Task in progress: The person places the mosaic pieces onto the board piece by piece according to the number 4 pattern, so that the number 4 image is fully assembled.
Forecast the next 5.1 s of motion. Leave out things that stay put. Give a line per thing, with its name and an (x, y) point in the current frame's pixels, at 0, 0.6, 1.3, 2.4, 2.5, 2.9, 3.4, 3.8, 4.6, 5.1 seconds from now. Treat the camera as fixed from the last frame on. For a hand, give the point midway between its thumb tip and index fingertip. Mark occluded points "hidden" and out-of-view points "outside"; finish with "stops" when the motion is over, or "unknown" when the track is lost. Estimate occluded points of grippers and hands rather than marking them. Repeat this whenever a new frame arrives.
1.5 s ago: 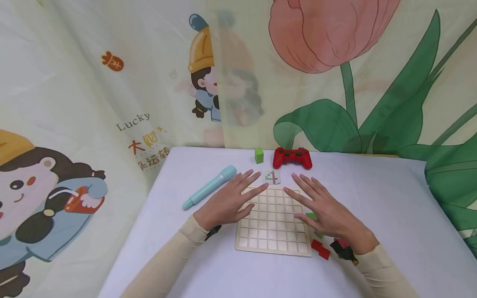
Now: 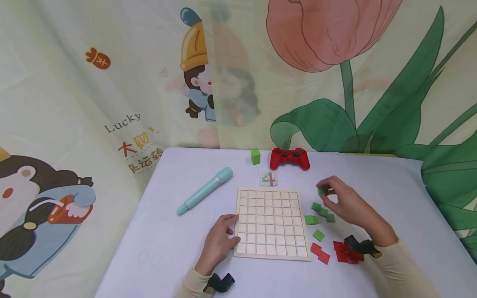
green square mosaic tile: (321, 192) (273, 193) (277, 194) stops
green square mosaic tile: (316, 207) hidden hidden (316, 207) (315, 203) (282, 196) (269, 199) (268, 202) stops
right hand: (318, 196) (270, 195) (274, 198) (310, 211) (310, 208) (279, 201) (265, 204) (263, 207) (267, 208) (274, 205)

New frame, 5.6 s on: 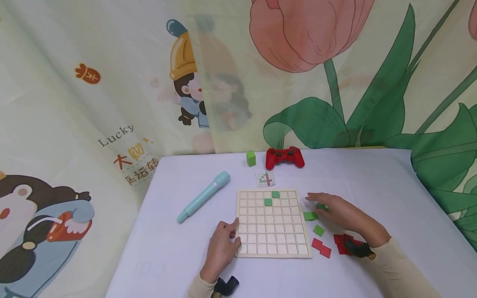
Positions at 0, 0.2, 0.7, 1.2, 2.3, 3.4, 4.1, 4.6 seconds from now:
lime green square mosaic tile: (308, 216) (308, 216) (308, 216) (309, 216) (256, 206) (258, 209) stops
right hand: (309, 207) (318, 213) (315, 217) (305, 221) (253, 212) (255, 216) stops

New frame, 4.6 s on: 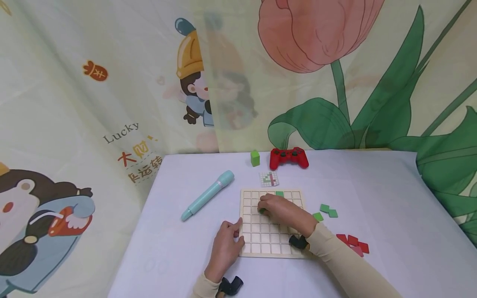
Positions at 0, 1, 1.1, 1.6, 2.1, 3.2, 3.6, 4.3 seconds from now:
right hand: (260, 216) (311, 214) (312, 218) (312, 222) (324, 207) (319, 233) (316, 232) (313, 230)

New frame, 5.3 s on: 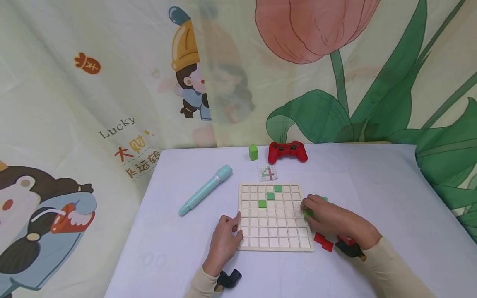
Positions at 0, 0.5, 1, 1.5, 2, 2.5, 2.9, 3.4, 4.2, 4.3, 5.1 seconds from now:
lime green square mosaic tile: (309, 213) (264, 208) (251, 213) stops
green square mosaic tile: (323, 200) (323, 200) (323, 200) (323, 200) (323, 200) (322, 198) (322, 199) (296, 198) (251, 221) stops
right hand: (303, 218) (260, 214) (247, 216) (250, 217) (262, 206) (317, 202) (316, 205) (293, 203) (248, 225) stops

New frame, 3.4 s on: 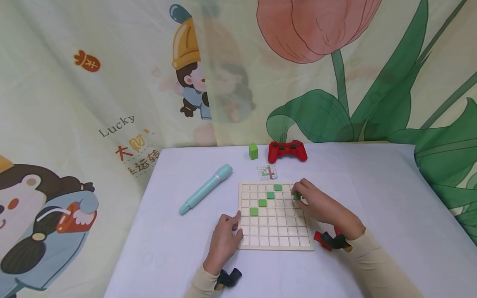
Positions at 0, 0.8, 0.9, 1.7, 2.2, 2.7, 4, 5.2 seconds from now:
green square mosaic tile: (297, 197) (251, 220) stops
lime green square mosaic tile: (314, 206) (314, 206) (314, 206) (314, 206) (314, 206) hidden (288, 204) (259, 219)
right hand: (293, 202) (248, 224) (247, 225) (249, 228) (251, 228) (305, 204) (284, 208) (256, 223)

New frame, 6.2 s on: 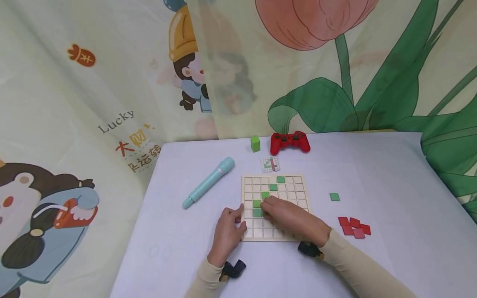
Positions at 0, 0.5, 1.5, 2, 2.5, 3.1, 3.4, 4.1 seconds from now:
green square mosaic tile: (335, 197) (335, 197) (325, 195) (281, 205) (273, 212) (275, 213) stops
right hand: (264, 219) (327, 191) (317, 202) (278, 210) (271, 216) (272, 218) (272, 220) (365, 217)

